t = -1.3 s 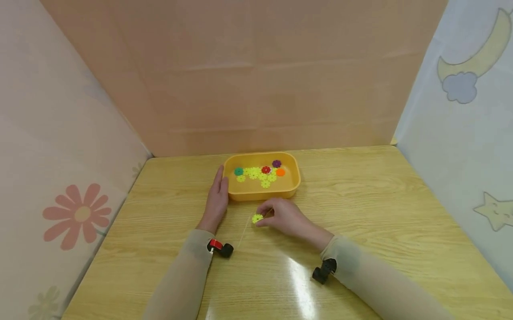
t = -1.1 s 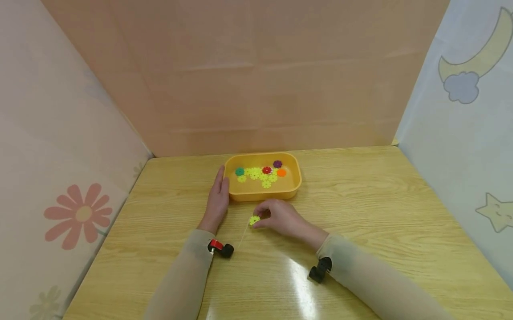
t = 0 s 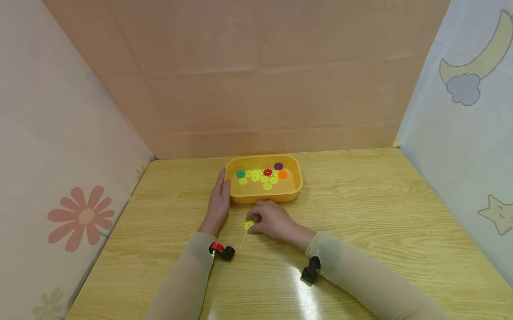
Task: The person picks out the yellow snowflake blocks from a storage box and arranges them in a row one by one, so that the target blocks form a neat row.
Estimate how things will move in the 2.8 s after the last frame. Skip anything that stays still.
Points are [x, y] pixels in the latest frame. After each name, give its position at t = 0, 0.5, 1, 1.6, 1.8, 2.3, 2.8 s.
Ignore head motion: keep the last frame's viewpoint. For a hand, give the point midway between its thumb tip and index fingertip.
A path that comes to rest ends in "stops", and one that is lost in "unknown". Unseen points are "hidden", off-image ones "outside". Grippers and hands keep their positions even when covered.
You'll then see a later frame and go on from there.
right hand: [250, 230] [250, 229] [260, 209] [273, 178] stops

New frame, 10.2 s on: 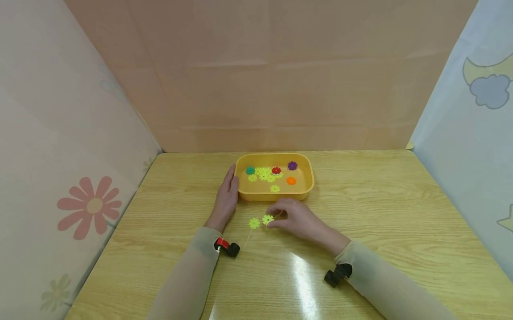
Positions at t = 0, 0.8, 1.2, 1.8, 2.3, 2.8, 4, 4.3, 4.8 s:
right hand: [270, 223] [268, 226] [267, 226] [269, 226] [270, 221] [273, 198] [277, 177] [276, 181] [277, 187]

